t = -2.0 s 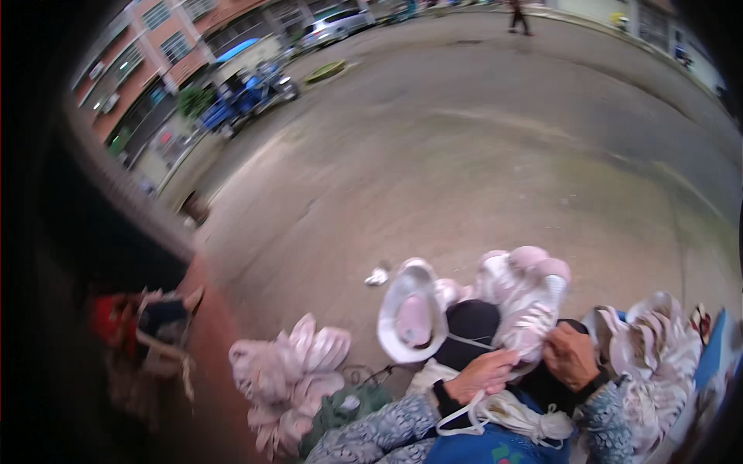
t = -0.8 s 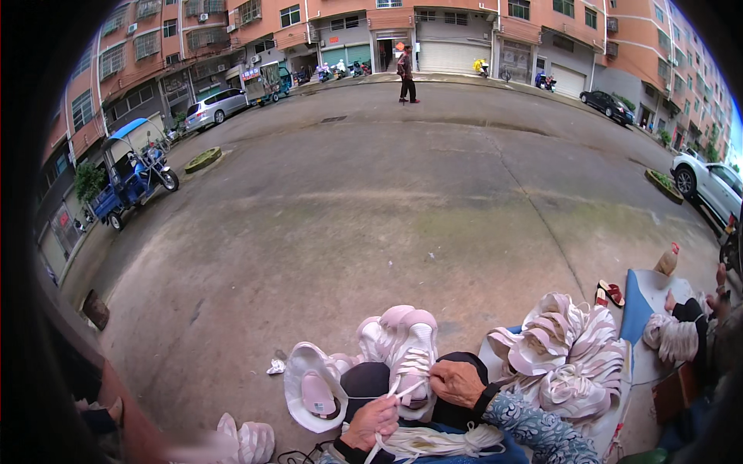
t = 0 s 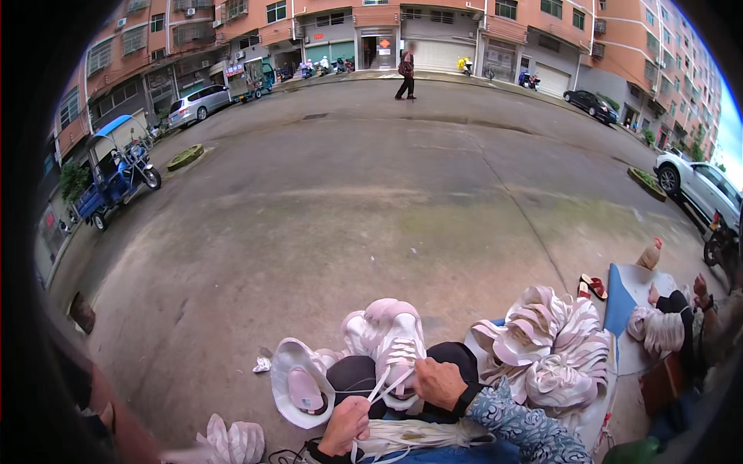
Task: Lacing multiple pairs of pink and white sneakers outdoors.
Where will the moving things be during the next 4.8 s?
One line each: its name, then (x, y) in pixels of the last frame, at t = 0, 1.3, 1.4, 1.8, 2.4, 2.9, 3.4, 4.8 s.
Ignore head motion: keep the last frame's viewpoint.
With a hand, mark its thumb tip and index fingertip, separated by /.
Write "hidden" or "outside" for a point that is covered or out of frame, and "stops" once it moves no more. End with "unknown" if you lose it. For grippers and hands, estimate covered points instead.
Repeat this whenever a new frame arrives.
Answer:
white flat shoelace: (392, 374) (397, 369) (396, 367) (389, 375) (403, 372) (404, 374) (408, 369) (401, 350)
left hand: (366, 402)/(369, 404) (389, 376)/(392, 384) (390, 379)/(395, 387) (367, 403)/(373, 397) (407, 429)/(418, 437) (395, 396)/(408, 402) (421, 387)/(436, 396) (387, 359)/(385, 356)
right hand: (415, 379)/(422, 371) (416, 374)/(421, 368) (416, 373)/(422, 368) (424, 395)/(425, 396) (400, 390)/(381, 398) (412, 406)/(406, 418) (415, 423)/(407, 432) (411, 371)/(414, 366)

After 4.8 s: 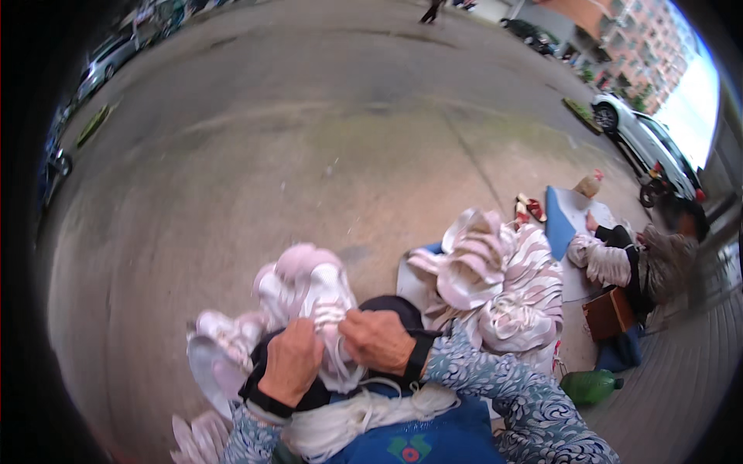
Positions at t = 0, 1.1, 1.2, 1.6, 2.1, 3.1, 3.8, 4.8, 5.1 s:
white flat shoelace: (330, 318) (329, 316) (330, 319) (328, 319) (329, 328) (328, 329) (328, 329) (330, 341) (335, 346)
left hand: (315, 333)/(312, 330) (294, 327)/(292, 330) (292, 332)/(290, 334) (293, 335)/(287, 336) (341, 375)/(333, 371) (315, 393)/(323, 388) (322, 396)/(336, 399) (335, 377)/(348, 386) (389, 404)/(403, 411)
right hand: (348, 341)/(351, 336) (364, 316)/(361, 309) (367, 319)/(365, 310) (370, 316)/(366, 307) (349, 375)/(353, 373) (363, 375)/(356, 368) (345, 382)/(353, 381) (359, 400)/(356, 405) (351, 368)/(337, 373)

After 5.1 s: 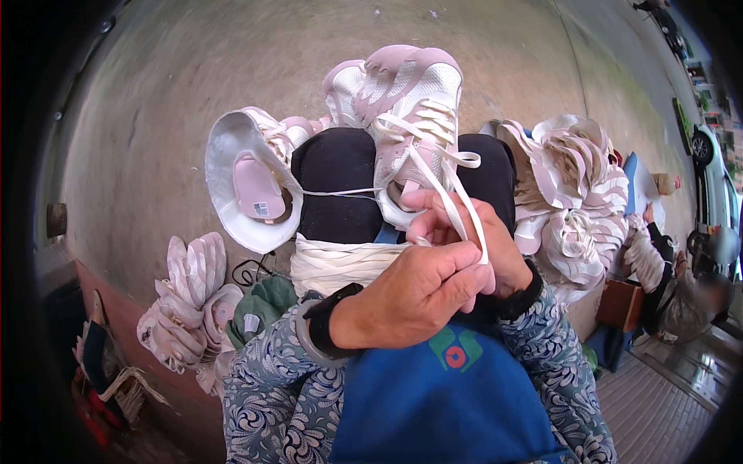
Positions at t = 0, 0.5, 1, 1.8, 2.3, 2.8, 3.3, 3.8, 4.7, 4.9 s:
white flat shoelace: (434, 162) (429, 156) (416, 146) (425, 148) (427, 142) stops
left hand: (490, 269)/(489, 285) (449, 273)/(449, 290) (266, 133)/(280, 154) (234, 112)/(247, 125) (427, 174)/(426, 171) (399, 153)/(401, 162) (354, 140)/(356, 138) (368, 162)/(369, 154) (381, 146)/(376, 141) (380, 150)/(378, 140)
right hand: (439, 202)/(408, 204) (458, 177)/(417, 185) (501, 186)/(490, 205) (489, 227)/(479, 211) (494, 188)/(491, 176) (473, 198)/(474, 187) (478, 210)/(474, 197) (471, 188)/(473, 181) (463, 171)/(463, 171) (463, 173)/(462, 174)

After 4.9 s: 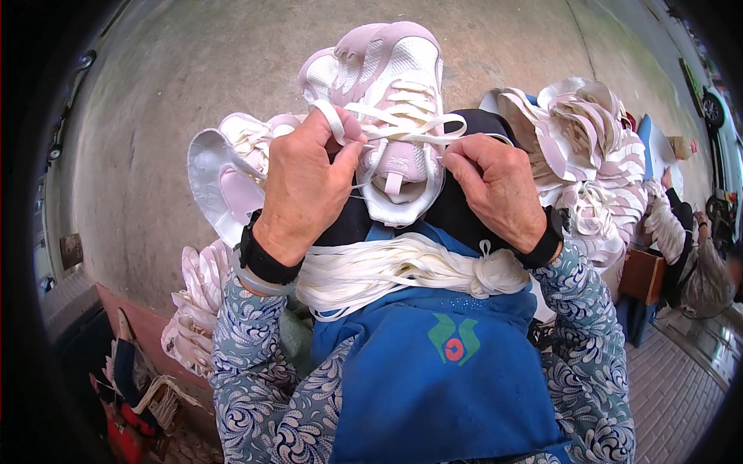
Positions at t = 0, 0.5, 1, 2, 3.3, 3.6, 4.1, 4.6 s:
pink and white sneaker upper: (405, 125) (405, 124) (393, 124) (393, 117) (393, 119) (395, 121) (389, 127) (395, 122)
white flat shoelace: (404, 128) (405, 124) (398, 130) (388, 113) (385, 117) (388, 109) (378, 95) (393, 113)
left hand: (356, 143)/(352, 133) (360, 141)/(354, 136) (357, 150)/(351, 152) (358, 156)/(352, 137) (366, 140)/(351, 118) (363, 119)/(362, 117) (363, 101)/(356, 100) (346, 112)/(349, 89)
right hand: (452, 157)/(452, 157) (444, 152)/(450, 159) (409, 182)/(431, 166) (389, 160)/(396, 149) (381, 161)/(387, 145) (410, 133)/(418, 123) (405, 97)/(411, 91) (419, 83)/(427, 90)

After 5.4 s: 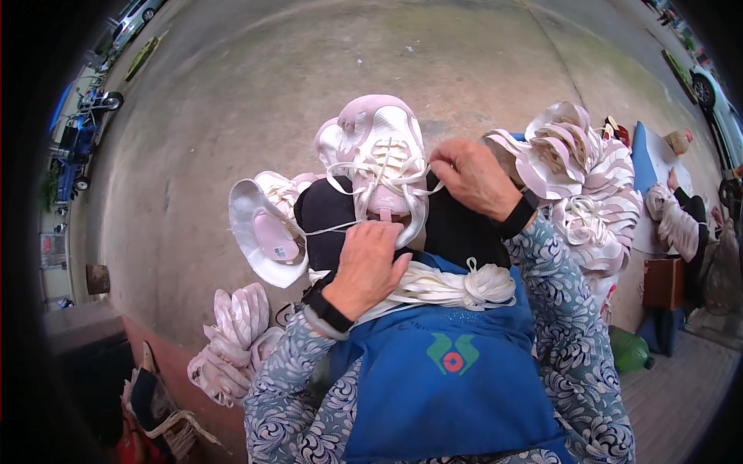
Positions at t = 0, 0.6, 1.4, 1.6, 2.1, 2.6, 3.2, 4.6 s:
left hand: (408, 254)/(402, 230) (402, 249)/(392, 239) (417, 253)/(406, 248) (397, 242)/(389, 236) (362, 185)/(359, 184) (365, 188)/(361, 186) (384, 198)/(388, 192) (408, 249)/(401, 233)
right hand: (436, 164)/(436, 163) (444, 182)/(436, 173) (410, 178)/(410, 170) (412, 177)/(421, 170) (392, 216)/(396, 198) (395, 201)/(399, 199) (394, 190)/(394, 190) (431, 163)/(429, 152)

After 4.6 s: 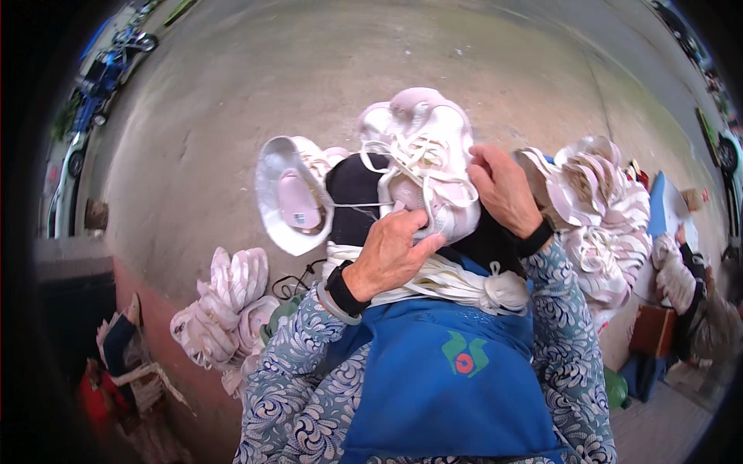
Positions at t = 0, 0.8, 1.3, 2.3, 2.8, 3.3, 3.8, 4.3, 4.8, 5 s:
pink and white sneaker upper: (432, 172) (282, 210) (271, 204) stops
pink and white sneaker upper: hidden (431, 154) (431, 147) (431, 157) (427, 159) stops
left hand: (440, 241)/(433, 224) (233, 224)/(234, 220) (416, 200)/(413, 173) (418, 214)/(420, 170) (413, 218)/(419, 180) (412, 228)/(413, 179) (426, 227)/(443, 189) (406, 235)/(410, 192) (489, 281)/(500, 242) (485, 279)/(498, 242)
right hand: (475, 163)/(474, 153) (457, 180)/(466, 150) (465, 177)/(466, 160) (452, 196)/(458, 179) (445, 200)/(454, 180) (450, 202)/(458, 183) (477, 261)/(476, 242) (483, 293)/(481, 266) (502, 274)/(499, 247) (541, 258)/(540, 246)

